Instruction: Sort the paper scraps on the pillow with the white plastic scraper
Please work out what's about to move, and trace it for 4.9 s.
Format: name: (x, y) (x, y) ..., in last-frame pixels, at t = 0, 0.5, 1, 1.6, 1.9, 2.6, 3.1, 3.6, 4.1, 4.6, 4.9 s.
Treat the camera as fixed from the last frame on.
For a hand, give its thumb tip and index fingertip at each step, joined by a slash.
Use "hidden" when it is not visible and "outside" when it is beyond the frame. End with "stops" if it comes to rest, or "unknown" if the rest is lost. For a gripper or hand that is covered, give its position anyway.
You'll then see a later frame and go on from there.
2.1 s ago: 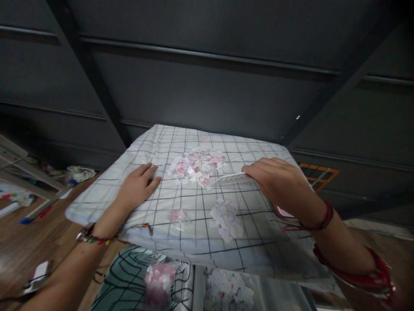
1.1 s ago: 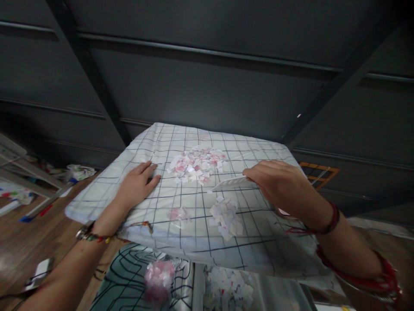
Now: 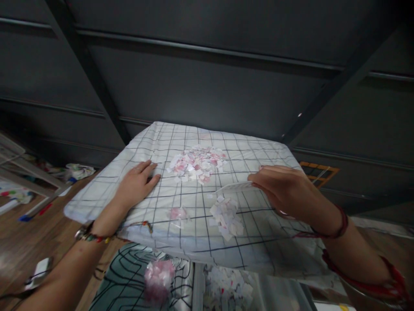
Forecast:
white plastic scraper: (238, 187) (239, 187) (240, 186) (240, 186) (239, 186) (250, 164) (236, 180) (239, 179) (239, 179) (254, 177) (248, 184)
left hand: (159, 175)/(159, 166) (177, 186)/(185, 182) (196, 201)/(209, 198) (192, 201)/(208, 200) (192, 201)/(208, 200) (214, 191)/(218, 194) (214, 195)/(217, 197) (207, 196)/(219, 197) (203, 192)/(212, 192) (197, 184)/(207, 181) (179, 181)/(188, 179)
right hand: (260, 181)/(254, 189) (262, 181)/(254, 191) (263, 181)/(253, 189) (266, 181)/(254, 190) (266, 182)/(254, 190) (265, 162)/(259, 163) (237, 187)/(227, 188) (231, 194)/(224, 194) (233, 190)/(225, 189) (284, 179)/(262, 174) (276, 182)/(254, 182)

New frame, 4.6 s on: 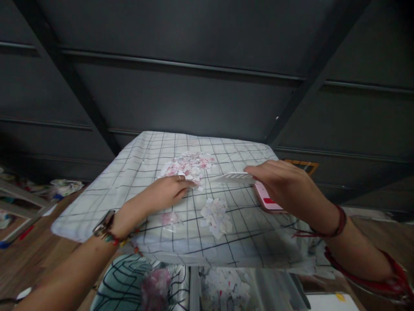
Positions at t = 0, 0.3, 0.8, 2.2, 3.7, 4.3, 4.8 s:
white plastic scraper: (235, 178) (232, 185) (228, 183) (218, 184) (201, 200) (188, 205) (224, 181)
left hand: (187, 189)/(196, 186) (169, 187)/(178, 185) (146, 184)/(152, 182) (140, 182)/(142, 177) stops
right hand: (261, 177)/(242, 174) (254, 181)/(237, 182) (246, 180)/(231, 182) (239, 178)/(224, 180) (219, 192)/(207, 194) (206, 197)/(196, 200) (242, 175)/(226, 175)

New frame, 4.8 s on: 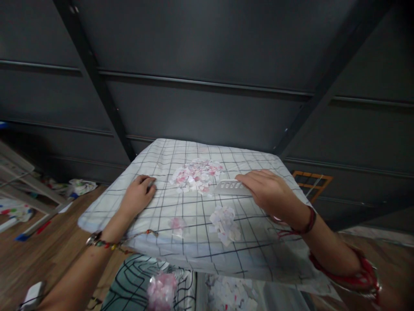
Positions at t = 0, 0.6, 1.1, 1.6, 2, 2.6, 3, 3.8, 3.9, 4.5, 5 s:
white plastic scraper: (234, 187) (230, 193) (222, 181) (224, 181) (222, 180) (222, 178) (225, 177) (222, 180) (223, 179) (225, 186) (223, 191)
single pink paper scrap: hidden hidden hidden hidden hidden hidden (207, 191) (207, 191) (207, 191) (205, 197) (201, 207)
right hand: (252, 183)/(237, 182) (249, 185)/(235, 191) (243, 174)/(230, 178) (244, 175)/(230, 178) (238, 173)/(224, 175) (238, 172)/(226, 173) (243, 173)/(229, 173) (241, 175)/(228, 177) (241, 175)/(228, 176) (245, 179)/(231, 179) (247, 187)/(230, 186)

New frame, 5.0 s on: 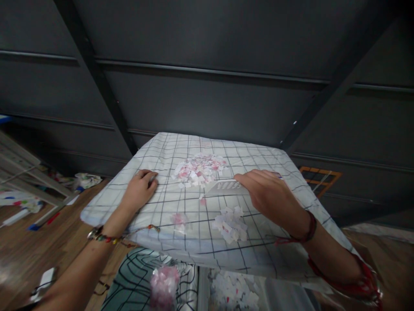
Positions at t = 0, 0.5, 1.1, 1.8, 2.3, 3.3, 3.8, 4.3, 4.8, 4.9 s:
white plastic scraper: (227, 187) (227, 189) (237, 187) (226, 178) (225, 180) (244, 197) (220, 184) (212, 190) (232, 193) (226, 200)
right hand: (252, 183)/(235, 182) (253, 184)/(235, 184) (265, 185)/(246, 184) (245, 174)/(231, 173) (245, 177)/(230, 177) (270, 187)/(252, 190) (241, 180)/(228, 181) (230, 186)/(217, 189) (256, 192)/(238, 194) (253, 198)/(235, 202)

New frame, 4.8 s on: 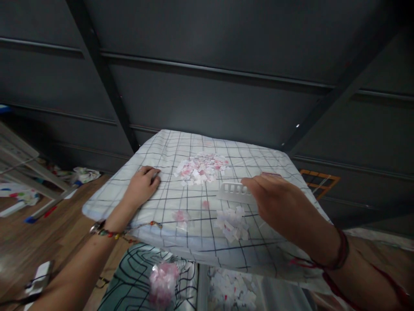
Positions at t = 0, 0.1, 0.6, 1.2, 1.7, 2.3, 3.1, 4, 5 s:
white plastic scraper: (236, 192) (230, 199) (212, 205) (206, 208) (208, 212) (214, 198) (226, 205) (242, 222) (295, 289)
pile of white paper scraps: (232, 223) (232, 223) (232, 223) (232, 223) (232, 223) (232, 223) (232, 223) (237, 234) (238, 298)
single pink paper scrap: (206, 205) (206, 205) (197, 214) (193, 216) (194, 216) hidden hidden hidden hidden
left hand: (159, 177)/(161, 172) (159, 177)/(161, 172) (158, 177)/(160, 172) (157, 177)/(160, 173) (157, 177)/(161, 173) (158, 179)/(159, 174) (153, 181)/(158, 174) (167, 185)/(166, 177) (171, 185)/(170, 177)
right hand: (261, 192)/(243, 193) (258, 198)/(240, 201) (240, 201)/(227, 211) (227, 205)/(216, 210) (241, 217)/(220, 221) (233, 196)/(220, 193) (229, 188)/(224, 190) (272, 208)/(254, 215) (335, 274)/(298, 271)

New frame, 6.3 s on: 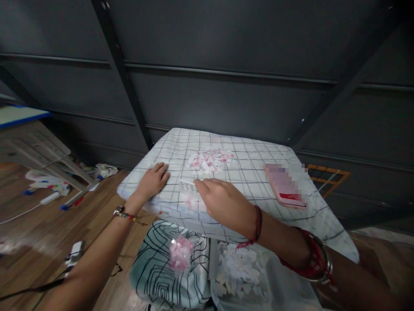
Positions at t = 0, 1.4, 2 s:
white plastic scraper: (192, 194) (232, 151) (222, 151)
left hand: (168, 173)/(168, 166) (180, 149)/(177, 146) (179, 151)/(177, 150)
right hand: (207, 191)/(199, 193) (249, 149)/(237, 147) (235, 148)/(225, 148)

